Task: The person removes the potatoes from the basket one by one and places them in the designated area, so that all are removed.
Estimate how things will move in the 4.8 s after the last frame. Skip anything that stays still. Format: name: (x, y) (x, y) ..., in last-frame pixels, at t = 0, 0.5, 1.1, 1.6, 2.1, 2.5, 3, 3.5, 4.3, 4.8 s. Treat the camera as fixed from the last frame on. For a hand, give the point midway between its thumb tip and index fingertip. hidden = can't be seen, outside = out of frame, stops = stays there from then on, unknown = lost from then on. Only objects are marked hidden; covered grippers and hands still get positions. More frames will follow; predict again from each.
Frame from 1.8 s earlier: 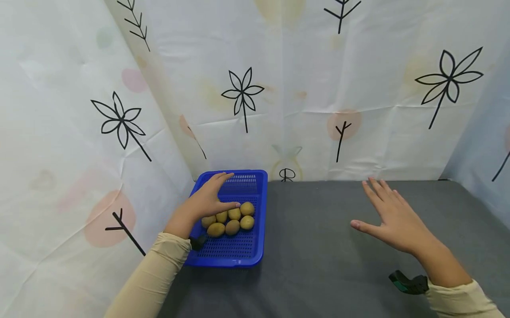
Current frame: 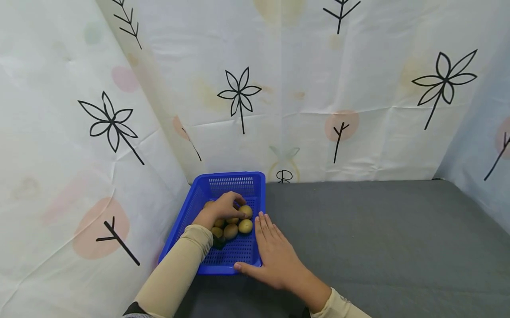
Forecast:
left hand: (245, 211) (246, 211) (247, 210) (246, 210) (246, 210) (246, 209) (246, 204) (247, 208) (245, 212) (231, 206)

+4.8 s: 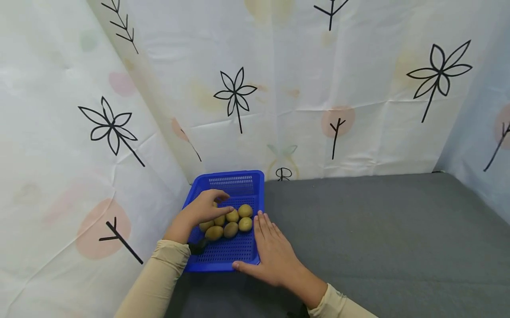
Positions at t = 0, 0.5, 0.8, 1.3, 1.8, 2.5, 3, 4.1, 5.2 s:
oval yellow potato: (219, 220) (219, 220) (219, 220) (219, 220) (219, 220) (219, 220) (218, 214) (217, 215) (271, 185)
left hand: (230, 205) (206, 215) (197, 225) (193, 237) (194, 240) unknown
right hand: (243, 239) (243, 239) (242, 240) (243, 239) (239, 208) (202, 193) (213, 212) (217, 219) (270, 187)

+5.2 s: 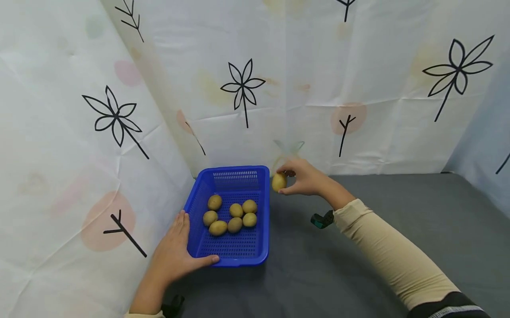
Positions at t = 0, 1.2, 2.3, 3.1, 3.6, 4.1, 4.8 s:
oval yellow potato: (278, 182) (307, 205) (310, 205) stops
right hand: (276, 184) (306, 206) (308, 204) (259, 185) (213, 182) (205, 191) (210, 201)

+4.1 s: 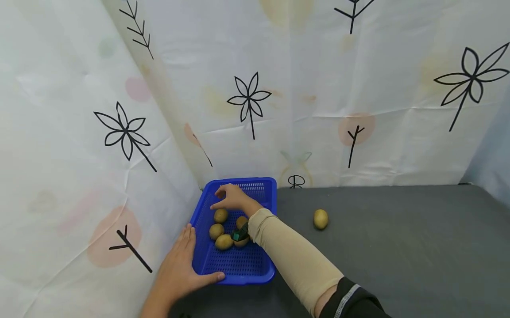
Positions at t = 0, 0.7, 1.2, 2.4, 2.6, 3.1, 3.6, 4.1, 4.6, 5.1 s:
plump speckled potato: (221, 216) (221, 214) (221, 214) (263, 185) (286, 186) (327, 202) (337, 212) (338, 216) stops
right hand: (211, 202) (217, 212) (217, 214) (261, 185) (285, 186) (327, 202) (337, 213) (337, 216) (338, 219) (340, 213)

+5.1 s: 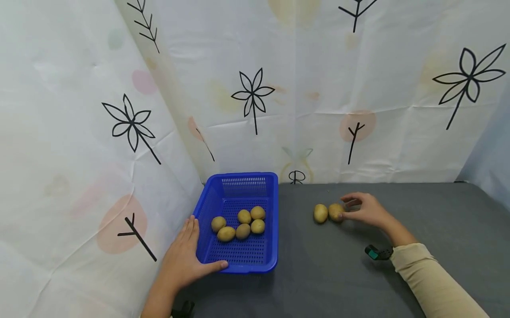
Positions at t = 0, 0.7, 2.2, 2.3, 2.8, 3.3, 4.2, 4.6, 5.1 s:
pale tan potato: (218, 224) (218, 224) (218, 224) (218, 224) (218, 222) (217, 217) (276, 182) (332, 188) (360, 205)
right hand: (340, 208) (311, 189) (209, 215) (209, 218) (213, 222) (212, 218) (272, 183) (329, 189) (358, 206)

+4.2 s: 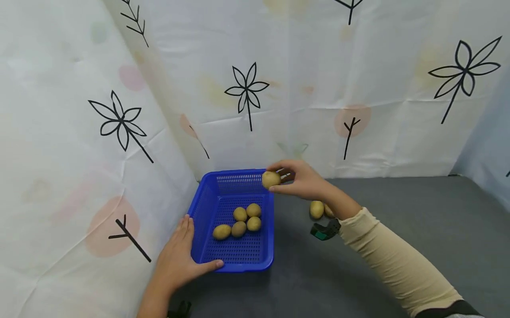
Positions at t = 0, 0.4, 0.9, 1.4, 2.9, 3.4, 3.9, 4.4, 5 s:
pale tan potato: (271, 180) (328, 185) (356, 201) (359, 210) stops
right hand: (267, 181) (325, 186) (353, 203) (357, 211) (278, 194) (248, 189) (228, 189) (234, 208) (237, 214)

